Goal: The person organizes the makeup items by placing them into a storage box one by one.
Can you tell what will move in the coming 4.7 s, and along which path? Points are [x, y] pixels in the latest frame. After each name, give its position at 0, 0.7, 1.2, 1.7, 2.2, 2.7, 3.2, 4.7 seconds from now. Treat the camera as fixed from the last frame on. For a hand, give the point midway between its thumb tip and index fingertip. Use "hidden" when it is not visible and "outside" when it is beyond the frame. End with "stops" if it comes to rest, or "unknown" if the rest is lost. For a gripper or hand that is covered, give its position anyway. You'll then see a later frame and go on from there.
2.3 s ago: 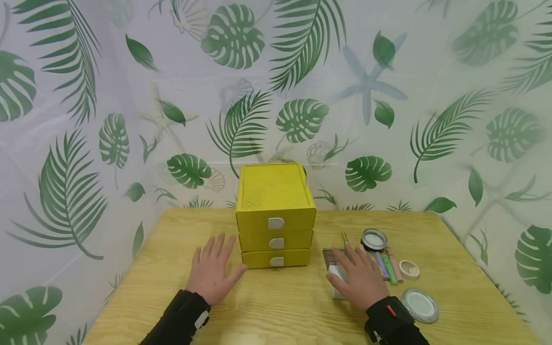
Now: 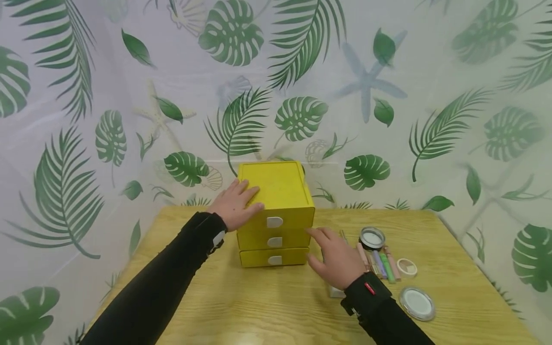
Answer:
yellow drawer with white handle: [275, 220] [274, 220] [274, 221] [274, 227] [277, 234] [279, 242] stops
right hand: [312, 235] [283, 220] [283, 220] [285, 229] [286, 242] [287, 258] [287, 261] [338, 251]

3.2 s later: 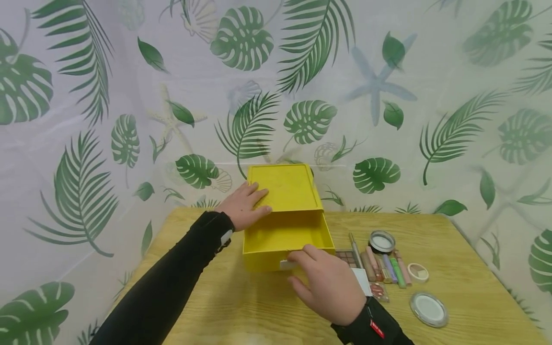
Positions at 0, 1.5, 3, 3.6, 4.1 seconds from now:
right hand: [295, 262] [346, 254] [339, 251] [335, 250] [336, 245]

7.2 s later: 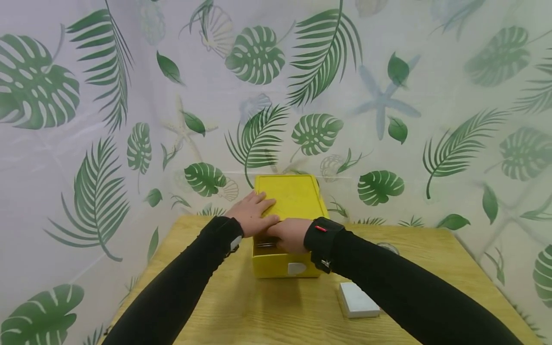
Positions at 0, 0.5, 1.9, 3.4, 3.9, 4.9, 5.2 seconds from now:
right hand: [278, 236] [276, 235] [330, 217] [364, 247] [381, 245] [387, 278] [377, 290]

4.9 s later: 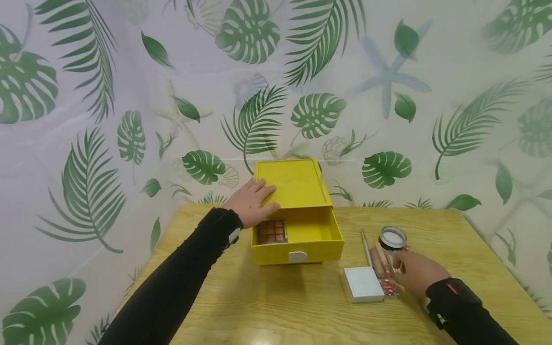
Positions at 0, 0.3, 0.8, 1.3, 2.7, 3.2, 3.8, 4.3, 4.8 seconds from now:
small clear compact with pink pattern: [389, 288] [386, 286] [391, 290] [387, 254] [303, 231] [301, 234] [299, 233] [297, 236] [297, 238]
right hand: [392, 265] [381, 277] [388, 282] [378, 249] [306, 228] [304, 231] [302, 228] [300, 232] [301, 225]

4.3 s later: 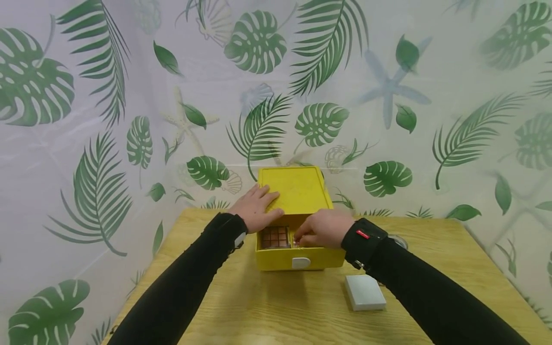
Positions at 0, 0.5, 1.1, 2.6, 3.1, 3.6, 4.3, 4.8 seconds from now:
small round cream makeup pot: [431, 277] [431, 277] [431, 277] [431, 277] [431, 276] [432, 276] [405, 247] [365, 219]
right hand: [303, 237] [304, 230] [323, 217] [411, 244] unknown

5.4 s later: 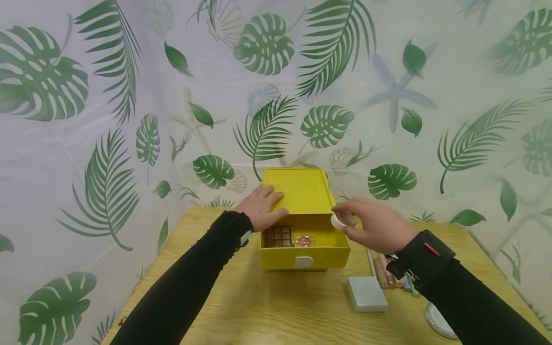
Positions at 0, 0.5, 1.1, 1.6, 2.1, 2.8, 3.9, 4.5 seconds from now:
yellow drawer with white handle: [304, 245] [304, 245] [304, 245] [304, 245] [304, 245] [304, 245] [302, 241] [300, 227]
small round cream makeup pot: [338, 221] [322, 231] [320, 238] [319, 238] [319, 239] hidden [321, 229] hidden
right hand: [341, 216] [325, 226] [325, 234] [323, 232] [321, 231] [313, 245] [303, 263] [301, 245]

